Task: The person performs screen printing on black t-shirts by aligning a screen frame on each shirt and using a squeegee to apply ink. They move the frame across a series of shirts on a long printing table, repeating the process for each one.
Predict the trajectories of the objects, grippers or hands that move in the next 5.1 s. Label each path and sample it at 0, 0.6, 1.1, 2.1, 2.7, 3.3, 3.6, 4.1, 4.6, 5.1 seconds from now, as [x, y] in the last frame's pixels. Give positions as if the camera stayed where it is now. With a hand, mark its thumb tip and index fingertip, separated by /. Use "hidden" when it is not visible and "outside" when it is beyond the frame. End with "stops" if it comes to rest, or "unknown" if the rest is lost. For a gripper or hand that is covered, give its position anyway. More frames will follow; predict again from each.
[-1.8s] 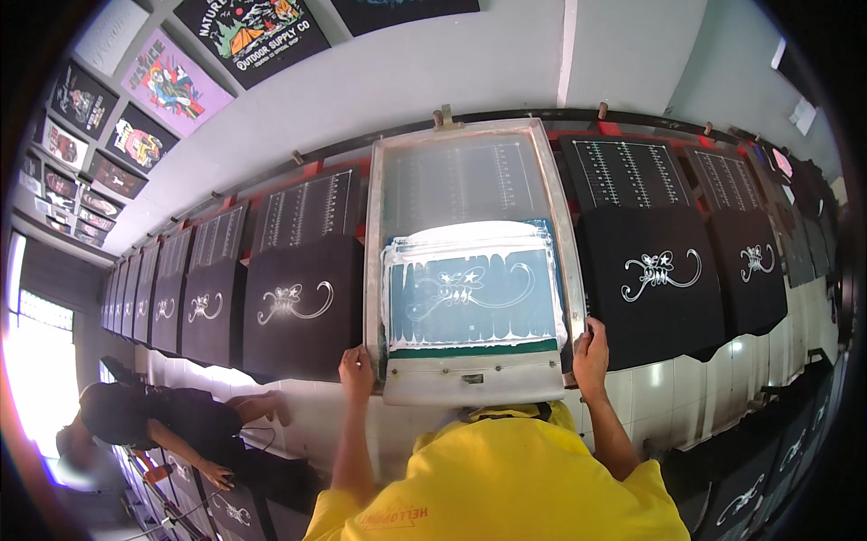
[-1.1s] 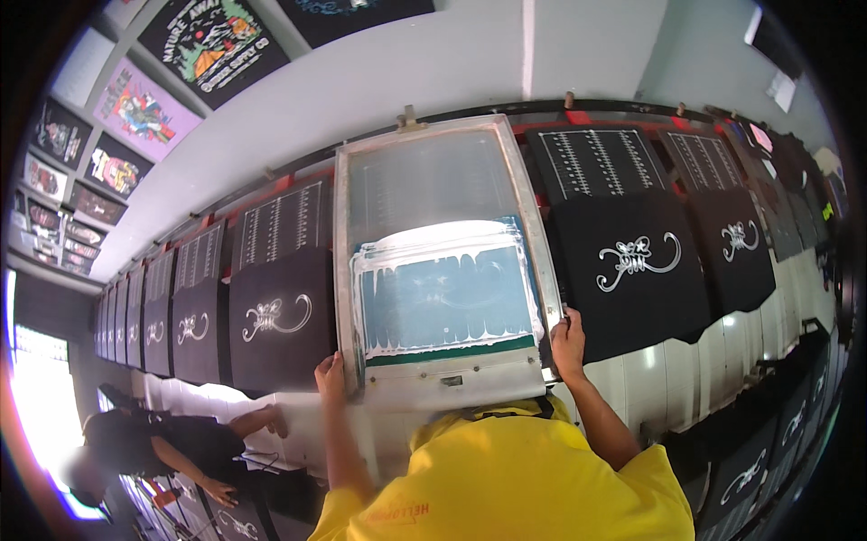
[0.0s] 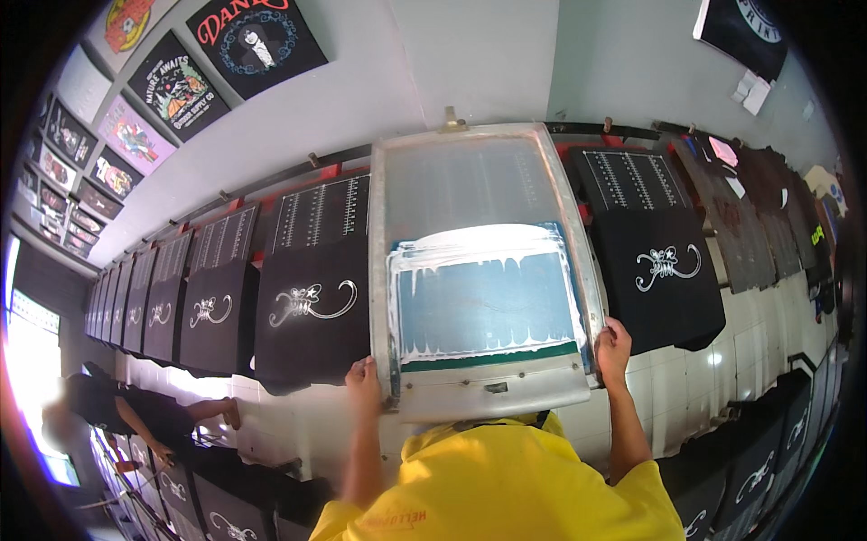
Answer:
aluminium squeegee with green blade: [494, 384] [510, 362] [508, 364] [510, 363] [506, 358] [504, 325] [501, 263] [501, 237] [505, 342] [508, 362]
left hand: [369, 359]/[373, 361] [393, 341]/[394, 346] [393, 341]/[392, 346] [396, 338]/[394, 350] [492, 402]/[498, 408] [506, 383]/[520, 392] [506, 384]/[513, 399] [507, 388]/[509, 400] [505, 386]/[509, 400] [503, 382]/[508, 395]
right hand: [604, 332]/[599, 319] [612, 315]/[608, 306] [611, 314]/[608, 305] [611, 307]/[610, 295] [548, 383]/[533, 354] [534, 339]/[532, 321] [528, 276]/[523, 260] [524, 237]/[523, 225] [537, 348]/[533, 331] [545, 367]/[542, 355]

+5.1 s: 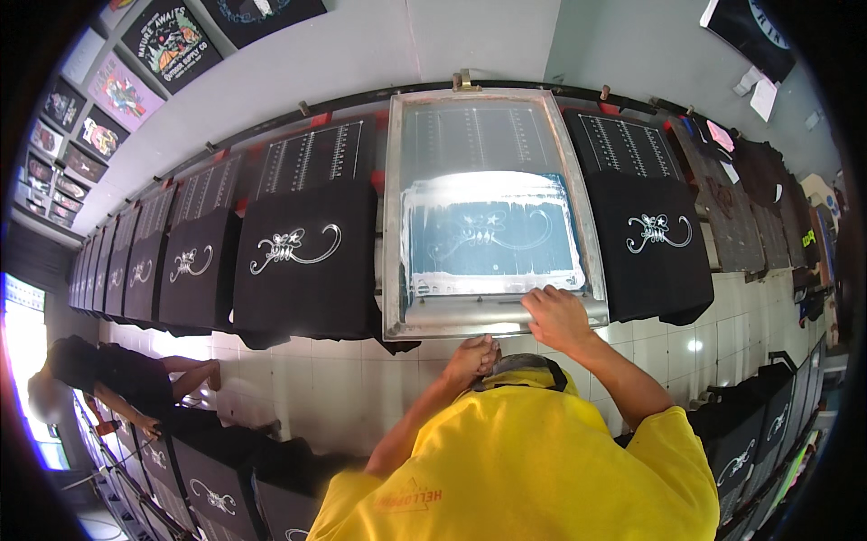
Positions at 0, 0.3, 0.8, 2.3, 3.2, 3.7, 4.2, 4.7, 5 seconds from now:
aluminium squeegee with green blade: [496, 311] [496, 285] [500, 299] [498, 306] [487, 195] [496, 243] [496, 313] [488, 313] [485, 318]
left hand: [490, 334]/[495, 349] [491, 335]/[494, 349] [478, 347]/[483, 355] [418, 318]/[429, 299] [409, 208]/[417, 201] [408, 251]/[418, 236] [412, 338]/[423, 313] [381, 309]/[372, 288] [366, 302]/[366, 296]
right hand: [534, 319]/[532, 306] [530, 301]/[528, 289] [525, 310]/[519, 296] [579, 315]/[576, 300] [562, 200]/[557, 195] [579, 247]/[577, 240] [551, 339]/[561, 310] [576, 295]/[585, 278] [593, 288]/[595, 276]

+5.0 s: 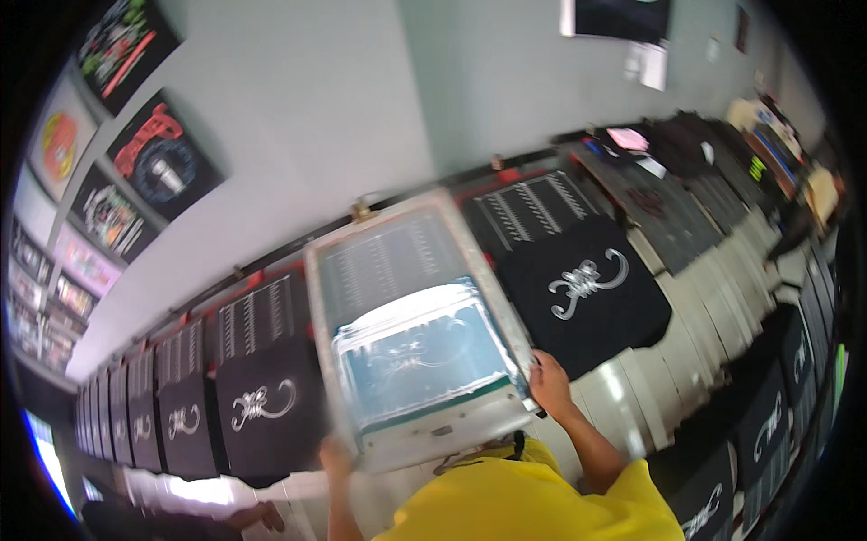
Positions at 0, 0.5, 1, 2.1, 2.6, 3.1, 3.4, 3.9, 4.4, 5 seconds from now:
metal screen printing frame with blue stencil: [409, 315] [411, 321] [412, 320] [517, 279] [556, 264] [552, 262] [551, 260] [555, 262] [553, 268] [562, 269]
aluminium squeegee with green blade: [440, 427] [447, 434] [448, 430] [574, 385] [608, 358] [604, 351] [603, 349] stops
left hand: [335, 437]/[336, 431] [342, 440]/[343, 443] [340, 432]/[344, 436] [451, 411]/[455, 414] [509, 377]/[509, 383] [506, 371]/[504, 375] [506, 370]/[507, 375] [497, 374]/[501, 385] [498, 380]/[486, 379] [493, 376]/[495, 379]
right hand: [535, 367]/[535, 354] [538, 362]/[533, 359] [538, 354]/[538, 350] [637, 301]/[634, 299] [659, 289]/[656, 286] [654, 283]/[652, 280] [654, 281]/[651, 278] [649, 284]/[647, 281] [647, 282]/[643, 280] [650, 277]/[647, 275]

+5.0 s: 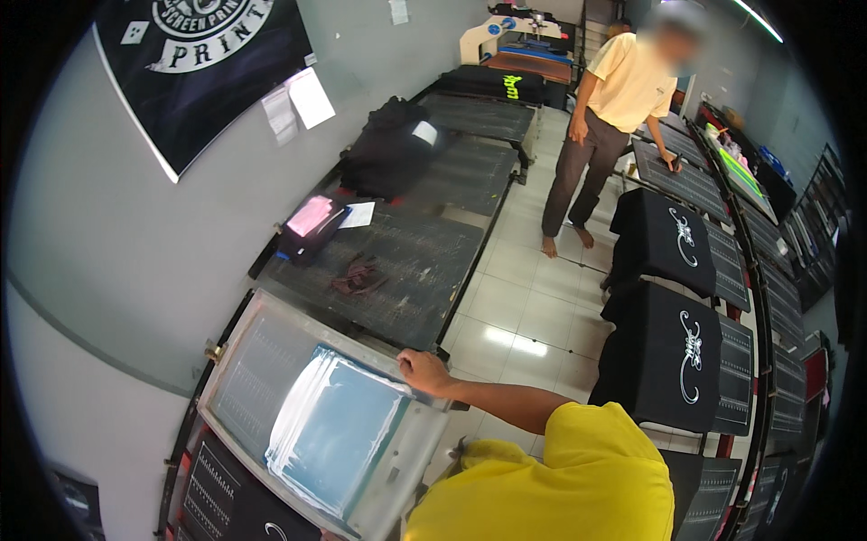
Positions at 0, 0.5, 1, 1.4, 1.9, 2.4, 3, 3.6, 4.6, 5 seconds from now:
aluminium squeegee with green blade: [393, 471] [396, 462] [401, 462] [402, 466] [393, 474] [387, 471] [313, 422] [316, 420] [382, 467] [384, 465]
left hand: [330, 536]/[336, 535] [326, 527]/[331, 525] [328, 525]/[325, 522] [326, 524]/[329, 523] [419, 516]/[432, 510] [410, 480]/[428, 471] [434, 478]/[442, 479] [424, 479]/[434, 481] [420, 481]/[423, 485] [416, 481]/[422, 486]
right hand: [403, 364]/[402, 359] [407, 352]/[403, 347] [410, 350]/[408, 350] [409, 352]/[407, 349] [430, 456]/[398, 456] [410, 453]/[395, 450] [335, 407]/[321, 404] [327, 403]/[320, 398] [407, 445]/[393, 442] [408, 444]/[393, 442]

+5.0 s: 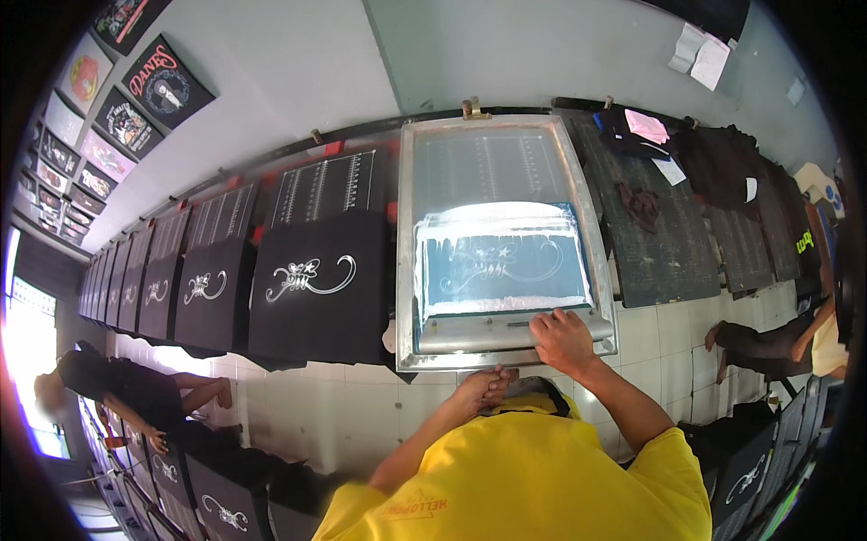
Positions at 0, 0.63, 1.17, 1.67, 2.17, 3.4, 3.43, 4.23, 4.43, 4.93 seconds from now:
metal screen printing frame with blue stencil: [499, 230] [499, 230] [499, 230] [499, 230] [499, 230] [499, 230] [496, 226] [483, 237] [494, 236] [548, 209]
aluminium squeegee with green blade: [508, 331] [502, 328] [507, 328] [504, 303] [497, 226] [511, 344] [507, 345] [491, 348] [501, 349] [559, 343]
left hand: [504, 368]/[504, 377] [437, 348]/[443, 329] [428, 345]/[438, 328] [425, 322]/[437, 301] [422, 240]/[430, 233] [440, 368]/[436, 335] [429, 359]/[422, 330] [380, 318]/[384, 320] [401, 305]/[404, 305] [491, 258]/[491, 256]
right hand: [542, 342]/[539, 327] [559, 333]/[552, 314] [585, 334]/[584, 325] [578, 306]/[576, 299] [567, 230]/[565, 224] [577, 347]/[589, 323] [585, 338]/[595, 317] [595, 301]/[589, 307] [602, 304]/[592, 314] [663, 318]/[649, 319]

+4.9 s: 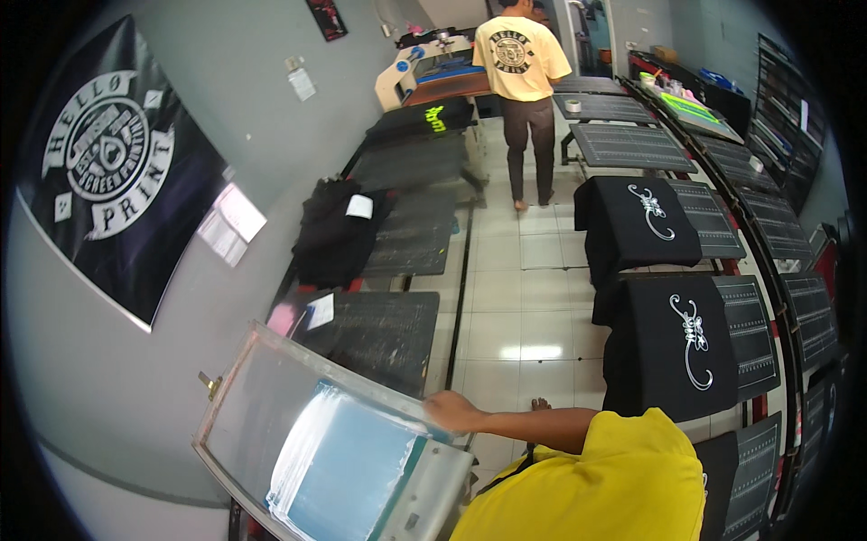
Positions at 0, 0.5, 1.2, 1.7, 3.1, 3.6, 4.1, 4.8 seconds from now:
metal screen printing frame with blue stencil: [322, 453] [410, 281] [550, 152] [579, 115] [581, 70] [584, 72] [573, 63] [582, 57]
aluminium squeegee with green blade: [421, 504] [476, 359] [545, 209] [567, 163] [563, 95] [559, 89] [551, 76] [552, 62]
left hand: [340, 531]/[340, 527] [352, 395]/[355, 395] [468, 181]/[471, 187] [522, 130]/[523, 136] [545, 72]/[546, 78] [547, 66]/[549, 72] [547, 58]/[548, 64] [554, 54]/[556, 58]
right hand: [426, 404]/[429, 409] [541, 265]/[536, 270] [632, 204]/[629, 209] [648, 177]/[643, 183] [607, 108]/[609, 114] [595, 104]/[594, 108] [578, 82]/[578, 89] [570, 60]/[573, 65]

